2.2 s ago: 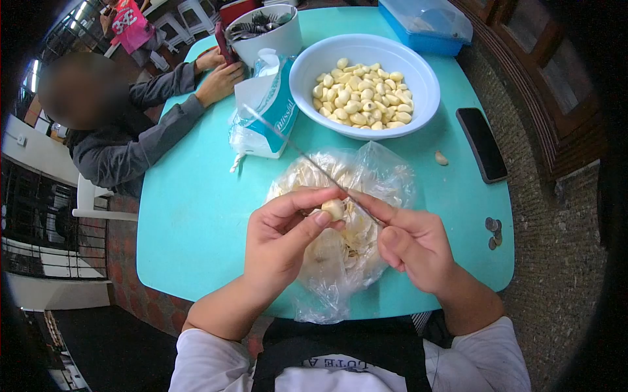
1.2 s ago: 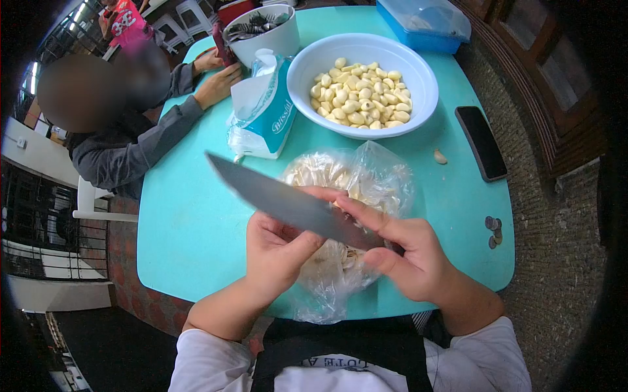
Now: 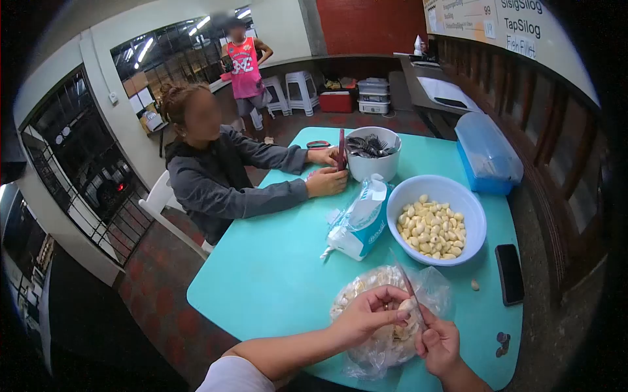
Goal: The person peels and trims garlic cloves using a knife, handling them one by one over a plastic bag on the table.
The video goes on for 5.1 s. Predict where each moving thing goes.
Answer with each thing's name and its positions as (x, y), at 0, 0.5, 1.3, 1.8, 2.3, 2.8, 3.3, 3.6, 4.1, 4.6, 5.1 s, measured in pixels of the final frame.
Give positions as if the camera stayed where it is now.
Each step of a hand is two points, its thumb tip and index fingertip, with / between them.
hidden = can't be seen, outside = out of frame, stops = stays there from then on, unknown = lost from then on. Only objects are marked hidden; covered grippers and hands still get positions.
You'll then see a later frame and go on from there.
large kitchen knife: (412, 297) (423, 289) (410, 306) (414, 302) (442, 297) (421, 298) (406, 303) (398, 307) (392, 315) (390, 310) (383, 314)
left hand: (400, 314)/(409, 297) (399, 315)/(411, 297) (395, 309)/(401, 289) (397, 307)/(401, 293) (400, 308)/(404, 293) (401, 308)/(403, 292) (398, 314)/(401, 290) (399, 309)/(402, 290) (399, 313)/(402, 296) (403, 309)/(408, 299) (387, 329)/(403, 302)
right hand: (431, 332)/(415, 304) (439, 325)/(416, 309) (421, 337)/(427, 303) (429, 337)/(423, 309) (451, 334)/(430, 305) (431, 336)/(430, 303) (422, 336)/(429, 309) (418, 336)/(435, 305) (410, 342)/(430, 290) (407, 340)/(418, 296) (404, 341)/(412, 301)

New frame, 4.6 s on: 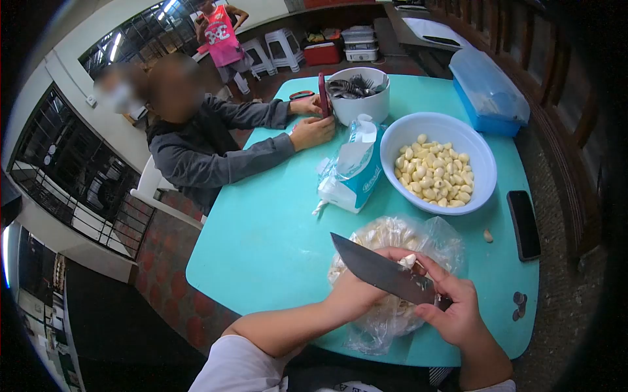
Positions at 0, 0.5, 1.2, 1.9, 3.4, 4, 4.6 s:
large kitchen knife: (390, 275) (382, 280) (426, 242) (436, 240) (378, 289) (382, 281) (390, 273)
garlic clove: (407, 262) (404, 266) (402, 260) (399, 252) (404, 267) (403, 263) (403, 259)
left hand: (407, 272)/(412, 258) (390, 296)/(406, 262) (402, 265)/(407, 249) (390, 248)/(398, 239) (395, 276)/(397, 257) (393, 266)/(396, 254) (393, 263)/(399, 249)
right hand: (412, 312)/(424, 256) (409, 311)/(416, 262) (447, 273)/(430, 297) (456, 265)/(435, 285) (411, 318)/(420, 266) (415, 312)/(419, 264) (429, 304)/(427, 254)

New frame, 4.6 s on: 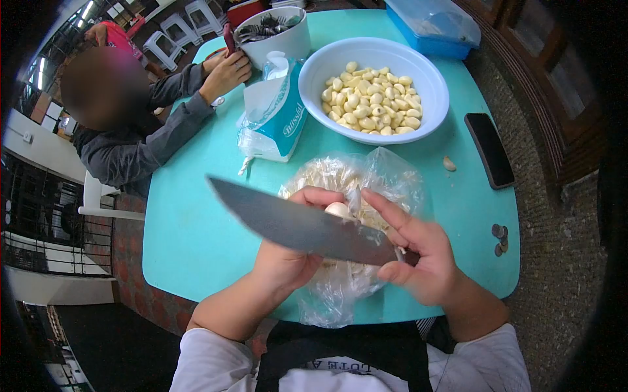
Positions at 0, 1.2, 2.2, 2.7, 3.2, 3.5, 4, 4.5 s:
large kitchen knife: (319, 233) (337, 193) (337, 197) (356, 169) (372, 163) (321, 230) (320, 226) (328, 213)
left hand: (323, 219)/(331, 198) (338, 227)/(343, 203) (336, 223)/(334, 190) (338, 228)/(330, 191) (330, 219)/(322, 188) (330, 224)/(324, 190) (326, 231)/(326, 196) (335, 226)/(330, 192)
right hand: (381, 270)/(369, 198) (391, 246)/(372, 204) (391, 250)/(370, 210) (405, 238)/(383, 197) (409, 232)/(402, 172) (377, 272)/(374, 199) (367, 264)/(365, 200) (373, 251)/(365, 200)

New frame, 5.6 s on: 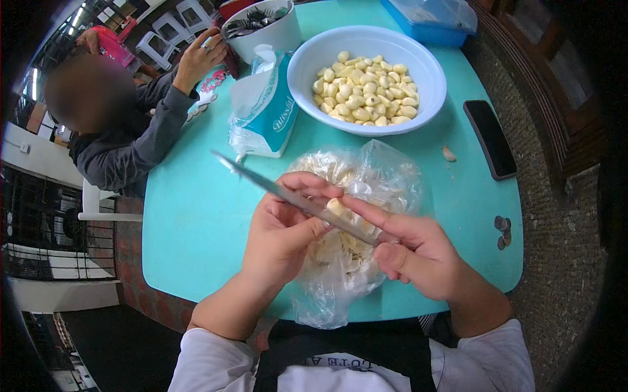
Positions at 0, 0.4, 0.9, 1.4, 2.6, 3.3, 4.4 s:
large kitchen knife: (316, 210) (311, 222) (354, 159) (354, 167) (388, 188) (438, 211) (520, 181)
garlic clove: (336, 208) (334, 208) (330, 208) (316, 194) hidden hidden hidden
left hand: (329, 224)/(318, 180) (332, 228)/(312, 184) (324, 221)/(319, 188) (288, 189)/(319, 186) (358, 318)/(343, 306) (331, 144)/(353, 134) (440, 165)/(451, 148)
right hand: (375, 248)/(353, 207) (367, 256)/(352, 204) (406, 227)/(378, 191) (402, 213)/(383, 209) (423, 209)/(377, 201) (486, 270)/(416, 209) (549, 266)/(443, 201)

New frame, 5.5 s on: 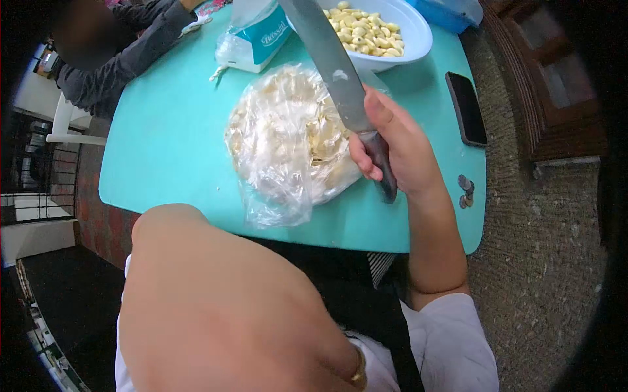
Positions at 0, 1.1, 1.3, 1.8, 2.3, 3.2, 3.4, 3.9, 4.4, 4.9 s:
large kitchen knife: (343, 83) (293, 106) (283, 111) (277, 111) (273, 104) (322, 54) (322, 68) (297, 93) (334, 63) (344, 63)
garlic clove: hidden (312, 90) (313, 92) (311, 92) (311, 92) (325, 84) (322, 85) (315, 88) (317, 96) (310, 88)
left hand: (306, 348)/(316, 337) (303, 96)/(307, 73) (290, 84)/(300, 84) (297, 94)/(286, 91) (308, 115)/(302, 97) (309, 108)/(310, 89) (309, 111)/(322, 95) (304, 98)/(316, 84) (313, 100)/(323, 84) (303, 90)/(317, 75)
right hand: (376, 89)/(336, 95) (357, 128)/(346, 80) (324, 157)/(336, 79) (311, 154)/(329, 77) (307, 147)/(318, 79) (347, 116)/(342, 85) (340, 128)/(349, 78) (331, 141)/(328, 98) (356, 108)/(335, 93) (358, 104)/(348, 94)

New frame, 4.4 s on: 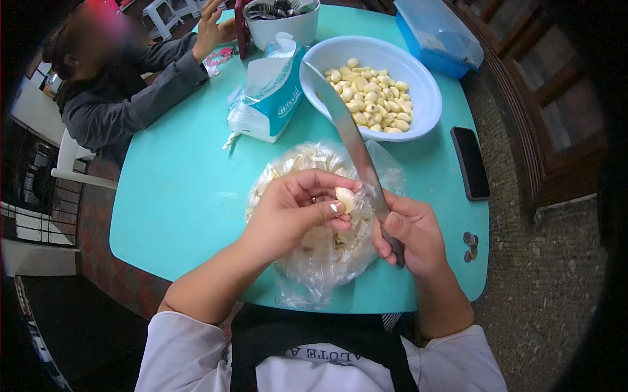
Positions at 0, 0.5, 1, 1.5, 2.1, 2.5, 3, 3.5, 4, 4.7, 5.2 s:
large kitchen knife: (361, 162) (369, 159) (365, 162) (323, 210) (348, 201) (378, 158) (404, 150) (399, 148) (392, 153) (354, 168) (366, 165)
garlic clove: (345, 199) (338, 189) (333, 188) (336, 194) (339, 201) (353, 192) (371, 175) (367, 176) (363, 178) (340, 192) (336, 194)
left hand: (342, 205)/(350, 184) (333, 194)/(343, 171) (326, 188)/(339, 175) (334, 206)/(338, 189) (338, 205)/(340, 196) (328, 190)/(327, 154) (207, 314)/(244, 333) (264, 348)/(273, 357) (221, 375)/outside (347, 218)/(333, 188) (335, 203)/(339, 184)
right hand: (384, 216)/(360, 190) (384, 209)/(371, 188) (387, 208)/(375, 178) (367, 251)/(361, 188) (377, 237)/(360, 217) (409, 189)/(385, 230) (423, 179)/(380, 173) (420, 179)/(376, 178) (414, 188)/(372, 191) (392, 213)/(360, 225) (404, 204)/(366, 229)

